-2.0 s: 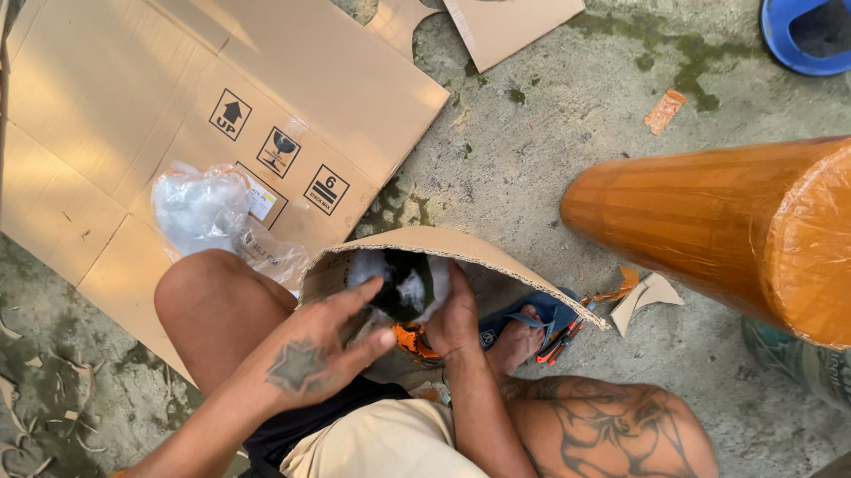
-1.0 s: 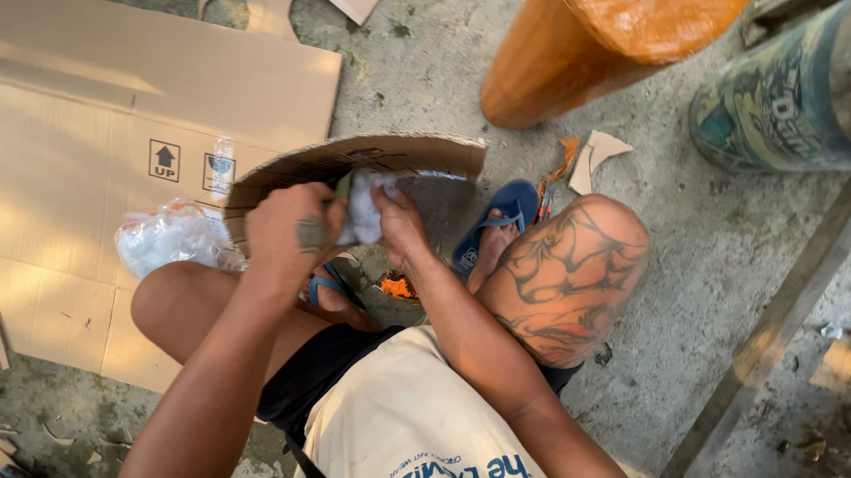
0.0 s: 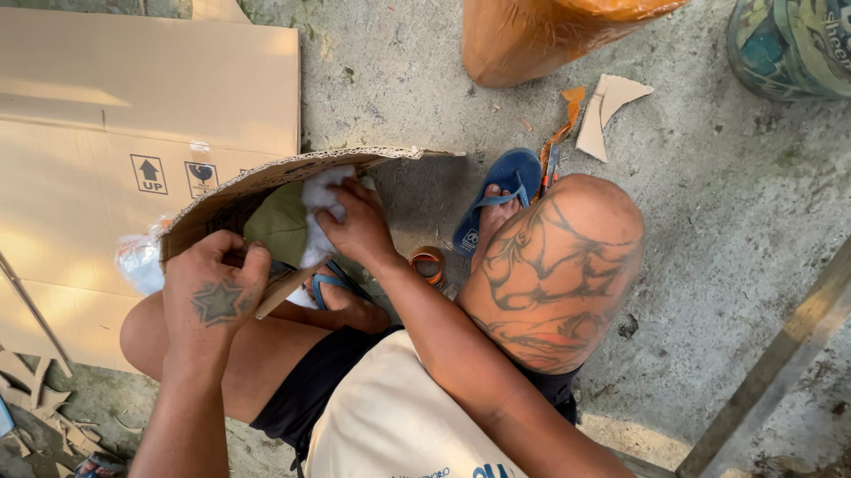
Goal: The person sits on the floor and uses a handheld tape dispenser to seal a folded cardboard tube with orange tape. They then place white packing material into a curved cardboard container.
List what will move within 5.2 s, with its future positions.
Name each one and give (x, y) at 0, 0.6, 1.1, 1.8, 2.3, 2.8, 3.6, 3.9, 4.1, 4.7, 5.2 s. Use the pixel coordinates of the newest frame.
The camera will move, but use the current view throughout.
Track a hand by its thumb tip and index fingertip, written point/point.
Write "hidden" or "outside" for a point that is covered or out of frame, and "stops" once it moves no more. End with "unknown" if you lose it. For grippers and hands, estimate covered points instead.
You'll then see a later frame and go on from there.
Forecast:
curved cardboard sleeve: (273, 186) (286, 177) (314, 170) (355, 184) (355, 184) (355, 184) (355, 184) (355, 171) (352, 170) (337, 174) (330, 174)
large white stuffing clump: (300, 297) (300, 297) (300, 297) (300, 297) (280, 310) (279, 313) (241, 324) stops
small white stuffing wad: hidden hidden hidden hidden hidden hidden (291, 238) (301, 242) (292, 231) (268, 241) (243, 252)
green leafy plant: (278, 223) (276, 223) (304, 215) (288, 227) stops
left hand: (257, 245)/(246, 250) (261, 239)/(252, 245) (252, 235)/(242, 223) (306, 351)/(276, 337) (307, 316)/(283, 302) (272, 330)/(248, 319) (248, 325)/(177, 279) (268, 316)/(213, 276) (271, 313)/(213, 277) (256, 321)/(202, 280) (264, 317)/(204, 279)
right hand: (328, 208)/(332, 180) (323, 205)/(321, 179) (359, 177)/(351, 162) (406, 268)/(404, 262) (263, 332)/(255, 297) (298, 322)/(299, 314) (316, 241)/(304, 233) (309, 239)/(306, 230) (324, 239)/(329, 239) (320, 233)/(324, 233) (292, 242)/(272, 243)

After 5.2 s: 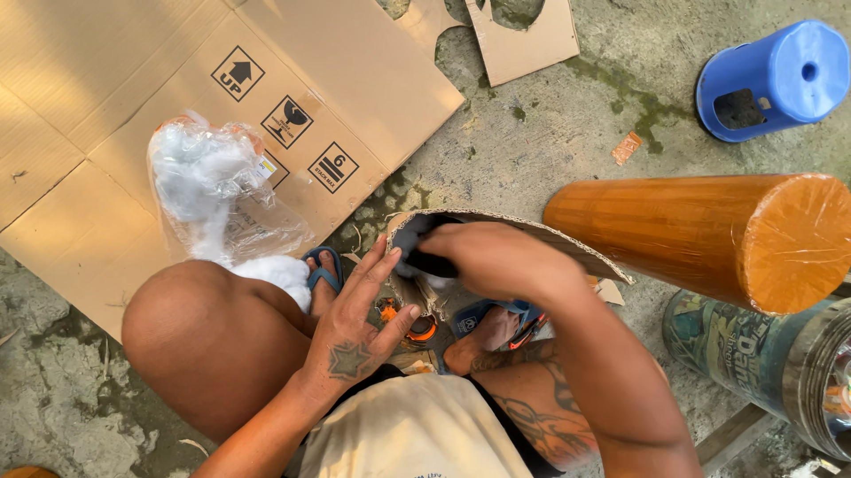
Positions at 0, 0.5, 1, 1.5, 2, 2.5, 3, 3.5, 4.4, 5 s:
large white stuffing clump: (275, 278) (275, 278) (277, 272) (272, 263) (277, 223) (269, 176) stops
small white stuffing wad: hidden hidden hidden hidden hidden (368, 361) (470, 342) (536, 338) (470, 240) (438, 219)
green leafy plant: (455, 252) (455, 252) (455, 252) (455, 252) (455, 252) (455, 252) (455, 252) (456, 253) (459, 256) (471, 270)
left hand: (415, 311)/(395, 251) (300, 317)/(258, 264) (282, 314)/(255, 283) (300, 301)/(280, 264) (281, 253)/(272, 223) (220, 176)/(192, 134) (459, 355)/(459, 343) (488, 290)/(522, 274) (403, 245)/(423, 241) (429, 254)/(440, 249)
right hand: (462, 267)/(433, 253) (515, 323)/(511, 310) (414, 354)/(402, 344) (281, 288)/(284, 249) (302, 264)/(292, 257) (375, 355)/(373, 339) (477, 339)/(468, 331) (557, 320)/(549, 311) (469, 246)/(481, 242) (437, 231)/(443, 216)

